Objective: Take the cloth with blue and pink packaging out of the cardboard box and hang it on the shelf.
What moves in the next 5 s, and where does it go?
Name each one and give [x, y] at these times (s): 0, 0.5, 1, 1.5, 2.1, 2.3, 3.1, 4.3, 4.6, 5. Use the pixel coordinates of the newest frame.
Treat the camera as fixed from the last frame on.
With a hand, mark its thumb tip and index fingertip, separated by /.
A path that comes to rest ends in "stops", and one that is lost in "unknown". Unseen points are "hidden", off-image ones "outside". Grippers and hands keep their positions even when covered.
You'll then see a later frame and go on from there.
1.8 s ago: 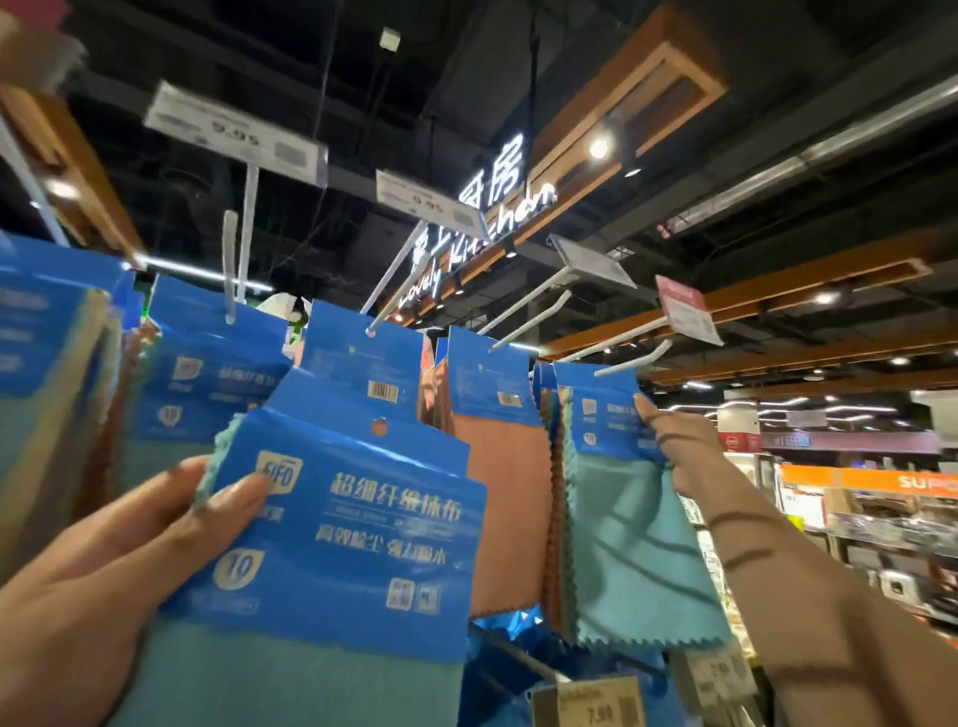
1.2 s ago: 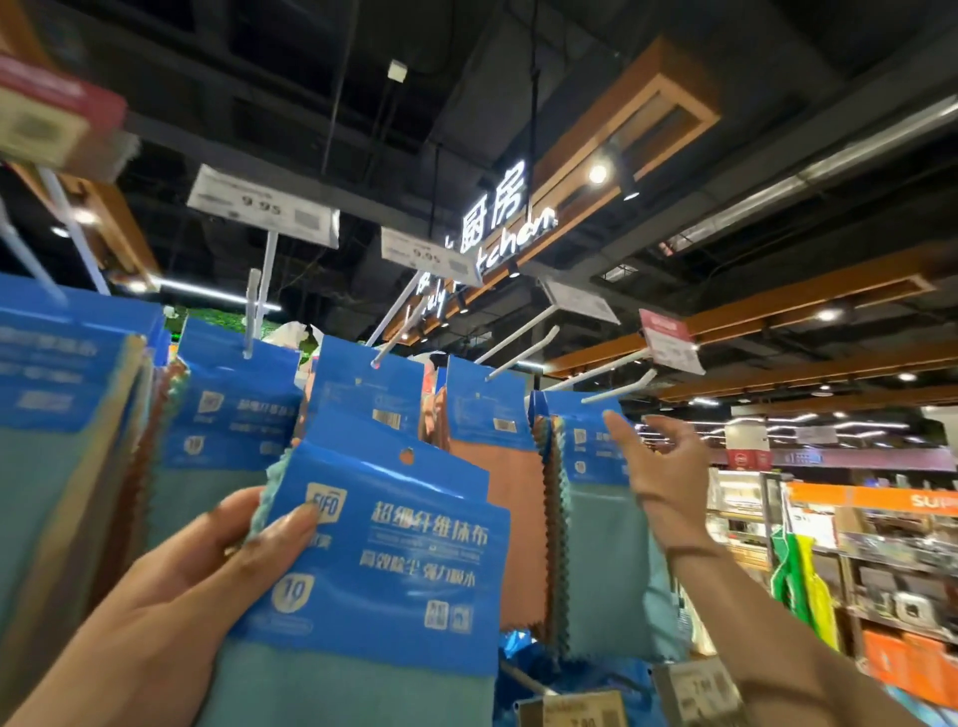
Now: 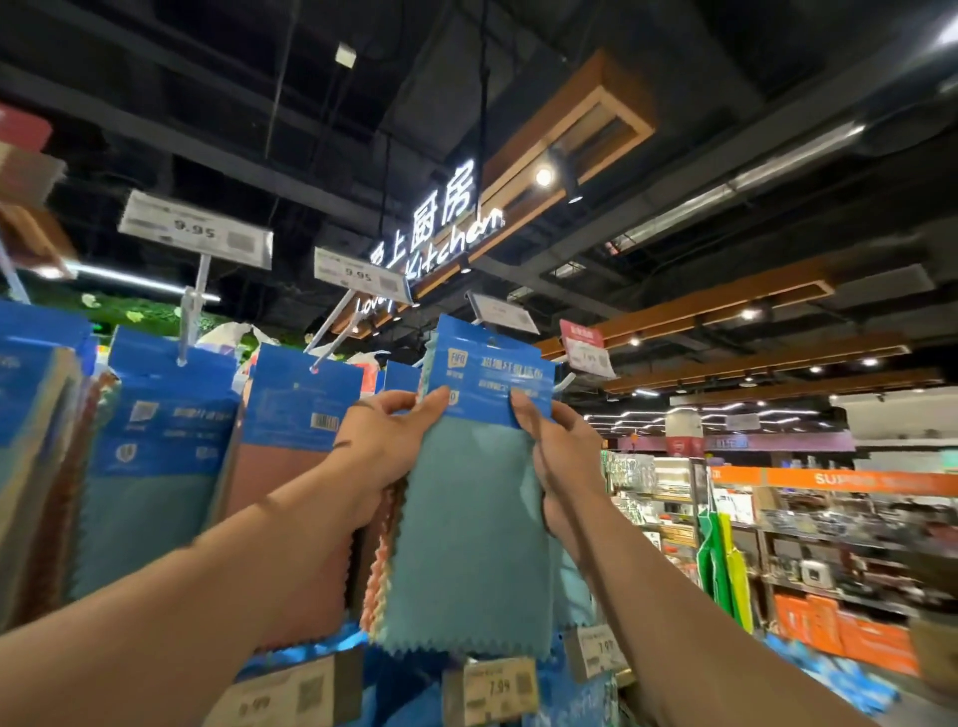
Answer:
teal cloth pack with blue header: [467, 487] [485, 496] [437, 497] [431, 506] stops
left hand: [449, 383]/[442, 400] [446, 396]/[434, 429] [412, 426]/[370, 448] [414, 537]/[372, 522] outside outside unknown
right hand: [510, 398]/[514, 401] [498, 395]/[497, 413] [437, 420]/[452, 430] [463, 566]/[495, 531] outside outside unknown

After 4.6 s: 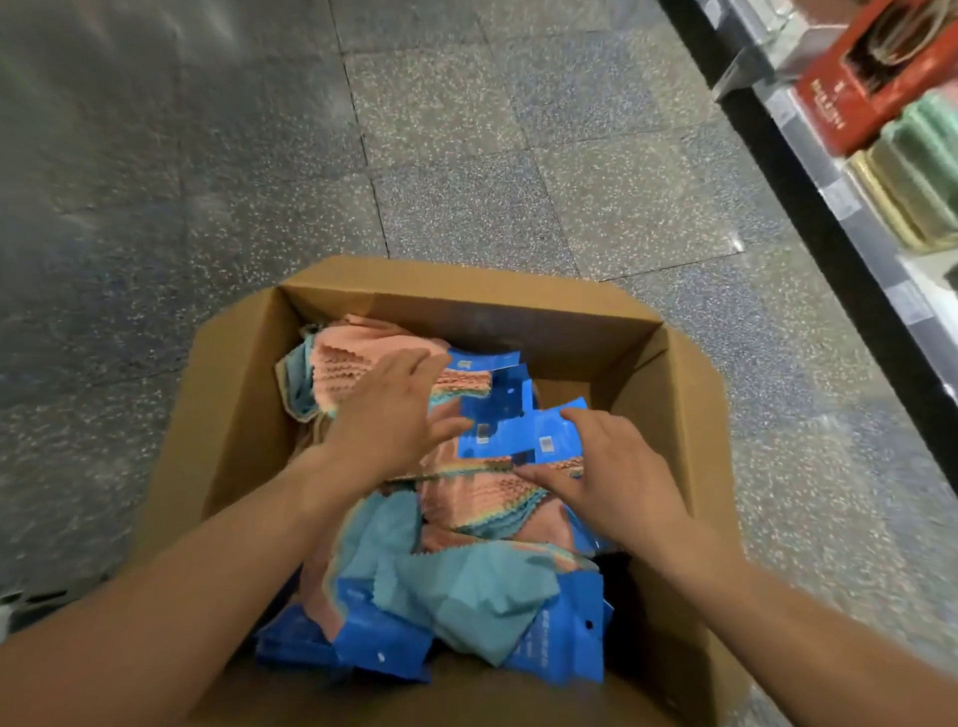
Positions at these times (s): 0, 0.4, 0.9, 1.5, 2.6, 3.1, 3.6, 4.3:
teal cloth pack with folded corner: [392, 367] [392, 367] [396, 356] [324, 356] [262, 381] outside hidden hidden
pink cloth pack with blue header: [457, 442] [457, 442] [457, 442] [448, 421] [461, 391] [350, 236] hidden hidden
left hand: [471, 415]/[446, 350] [481, 415]/[464, 347] [443, 370]/[435, 341] [269, 295]/[307, 304] [158, 320]/[228, 333] unknown
right hand: [518, 465]/[557, 413] [528, 486]/[548, 432] [516, 429]/[527, 450] [484, 429]/[495, 460] [495, 400]/[515, 395] [415, 121]/[457, 189] unknown

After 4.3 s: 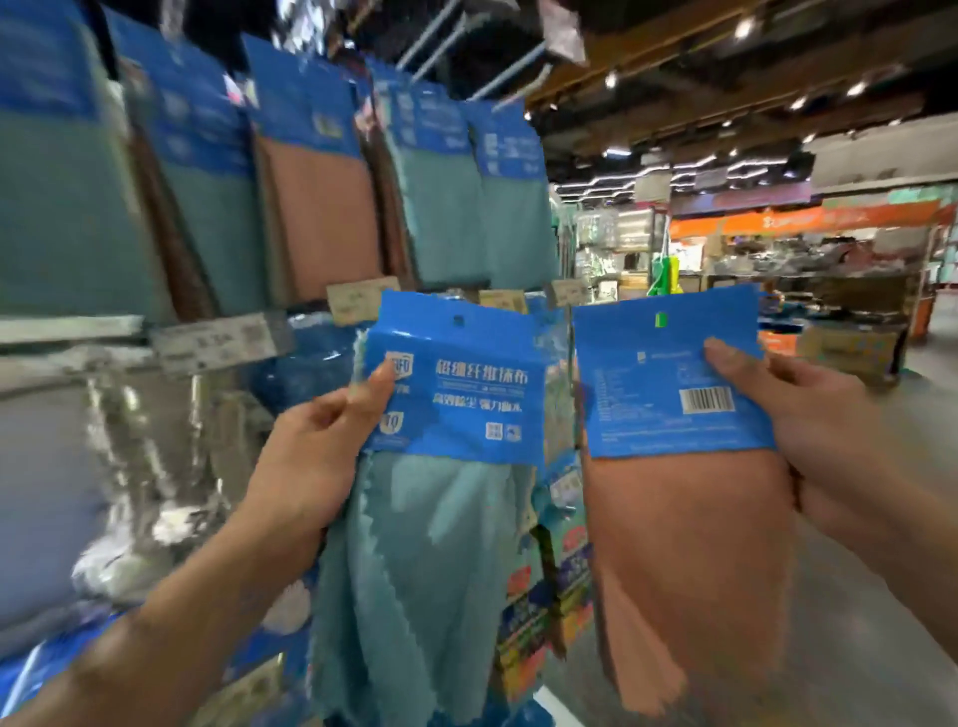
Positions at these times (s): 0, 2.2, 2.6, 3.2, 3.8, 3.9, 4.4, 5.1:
teal cloth pack with folded corner: [434, 502] hidden hidden [286, 298] [381, 162] [377, 150] [390, 158] [349, 195]
pink cloth pack with blue header: [681, 487] [256, 209] [244, 200] [219, 180] stops
right hand: [705, 346]/[699, 356] [230, 63]/[270, 101] unknown

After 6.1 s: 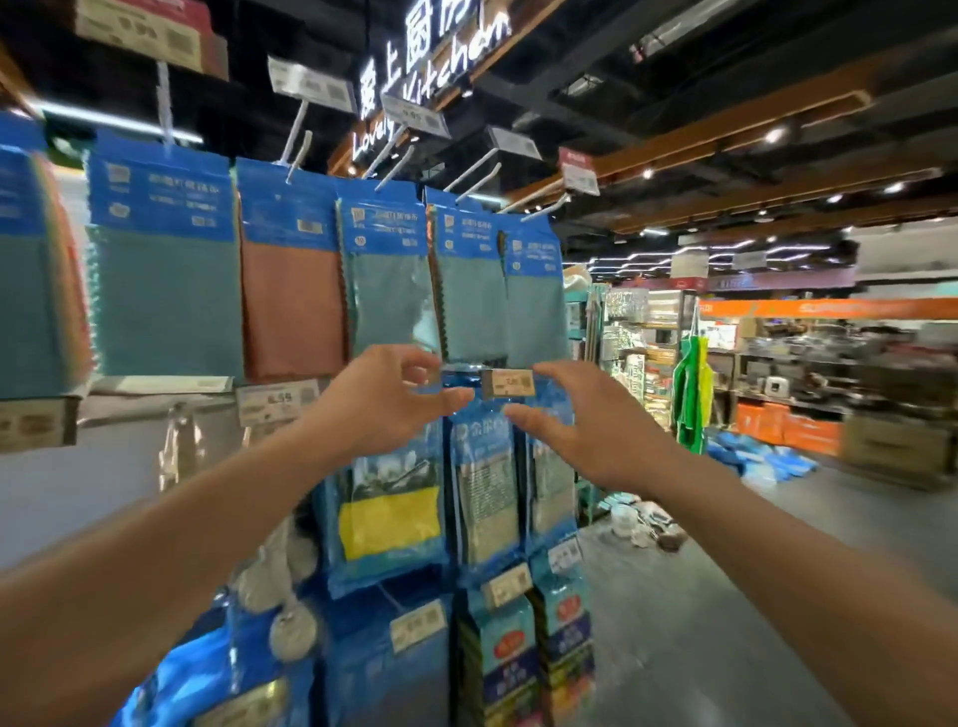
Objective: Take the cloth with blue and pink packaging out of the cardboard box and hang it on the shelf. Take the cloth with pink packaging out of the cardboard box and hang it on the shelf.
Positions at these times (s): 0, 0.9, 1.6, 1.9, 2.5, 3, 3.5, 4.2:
left hand: [476, 389]/[445, 366] outside/[834, 642] outside outside outside outside outside outside
right hand: [505, 407]/[530, 362] outside outside outside outside outside outside outside

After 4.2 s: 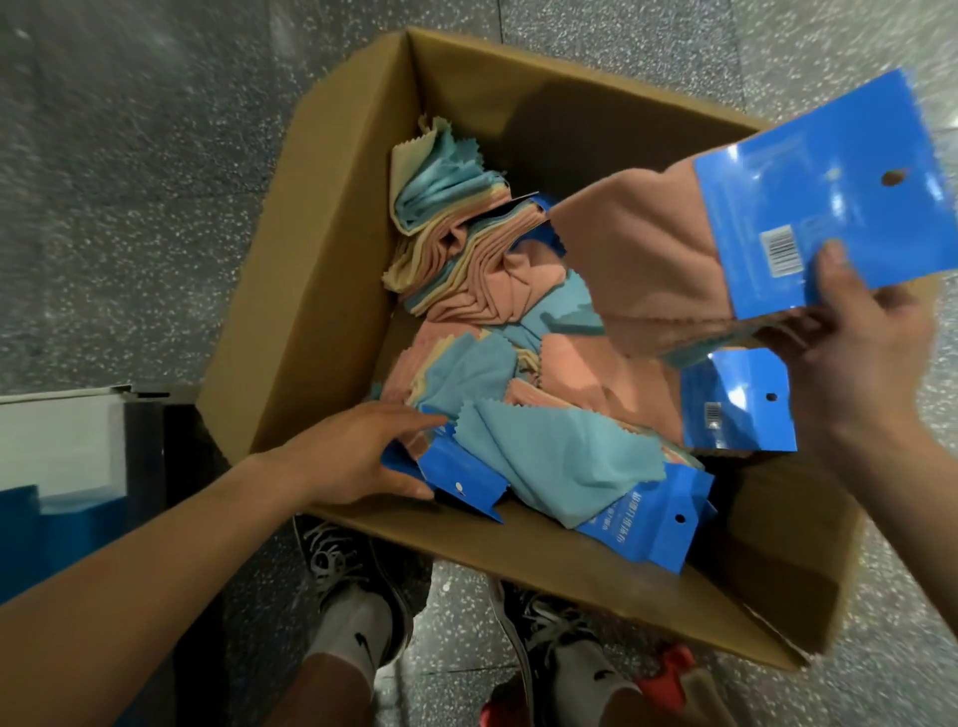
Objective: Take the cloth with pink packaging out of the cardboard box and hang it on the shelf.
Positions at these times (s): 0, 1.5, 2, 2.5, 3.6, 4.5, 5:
pink cloth pack with blue header: [741, 232] [829, 145] hidden hidden hidden hidden hidden
pink cloth pack with blue header: [449, 417] [415, 377] hidden hidden hidden hidden hidden
left hand: [436, 492]/[450, 413] [348, 142]/[328, 283] unknown
right hand: [822, 242]/[809, 242] outside/[863, 155] unknown

